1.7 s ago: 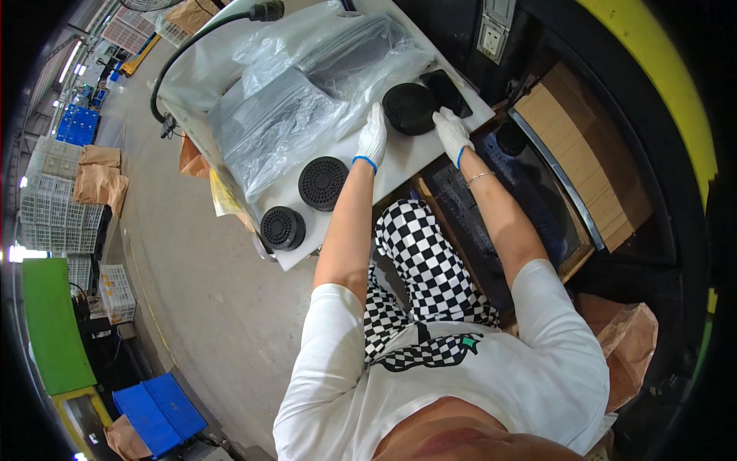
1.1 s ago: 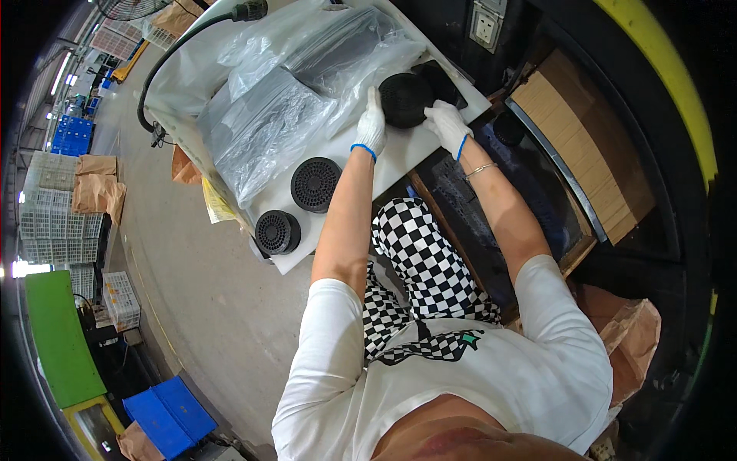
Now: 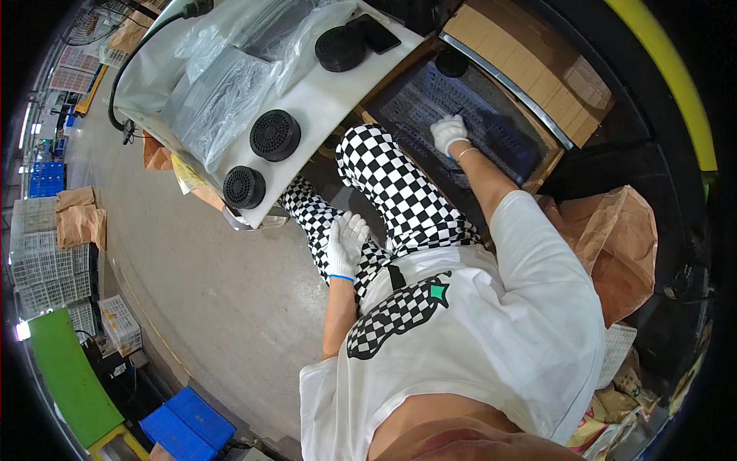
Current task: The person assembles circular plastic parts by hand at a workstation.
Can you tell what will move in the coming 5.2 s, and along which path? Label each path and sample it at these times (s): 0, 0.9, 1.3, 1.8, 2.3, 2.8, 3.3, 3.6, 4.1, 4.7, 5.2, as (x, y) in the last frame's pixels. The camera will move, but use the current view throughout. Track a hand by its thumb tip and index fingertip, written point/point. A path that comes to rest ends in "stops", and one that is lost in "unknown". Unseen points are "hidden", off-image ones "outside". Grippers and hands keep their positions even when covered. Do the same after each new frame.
black perforated plastic disc: hidden hidden hidden hidden (452, 117) (449, 121) (436, 99) (410, 99) (374, 154) (431, 146) (353, 161)
left hand: (334, 220)/(350, 213) (339, 217)/(354, 211) (340, 216)/(355, 210) (342, 215)/(356, 210) (342, 215)/(356, 211) (350, 218)/(361, 213) (334, 193)/(332, 185) (358, 148)/(315, 108) (368, 144)/(372, 135) (389, 169)/(386, 148) (355, 167)/(354, 154)
right hand: (442, 137)/(437, 130) (479, 167)/(474, 156) (469, 187)/(470, 180) (446, 188)/(450, 179) (447, 132)/(457, 114) (444, 135)/(458, 109) (464, 102)/(461, 100) (462, 94)/(452, 88) (409, 139)/(402, 126) (448, 80)/(432, 81) (396, 124)/(390, 109)

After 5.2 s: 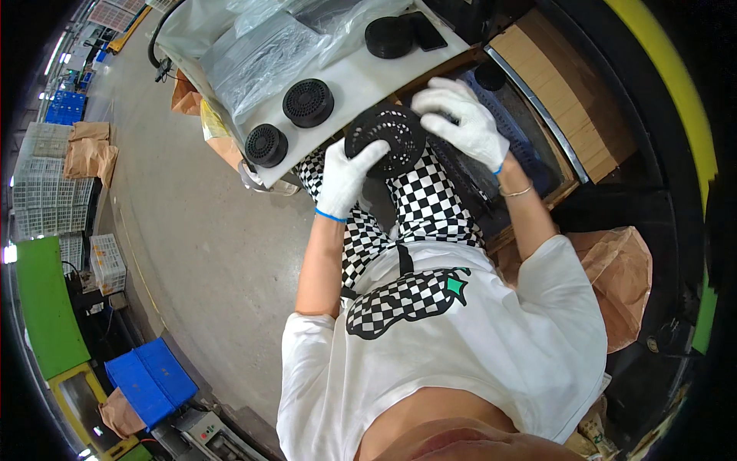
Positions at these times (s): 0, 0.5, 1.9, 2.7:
black perforated plastic disc: (385, 139) (390, 139) (392, 197) (369, 187)
left hand: (385, 145)/(386, 133) (380, 143)/(379, 127) (367, 152)/(365, 187) (326, 157)/(347, 166)
right hand: (432, 115)/(430, 100) (431, 115)/(422, 114) (412, 138)/(383, 143) (364, 143)/(362, 157)

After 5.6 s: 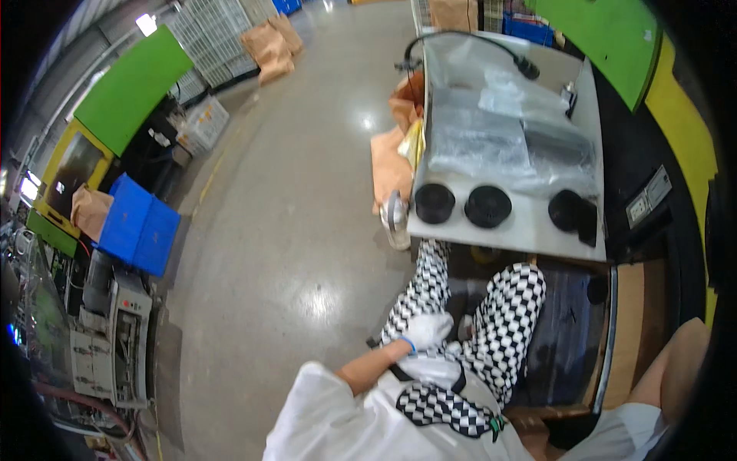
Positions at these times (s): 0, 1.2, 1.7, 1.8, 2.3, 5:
left hand: (449, 323)/(447, 321) (461, 309)/(459, 312) (465, 328)/(463, 330) stops

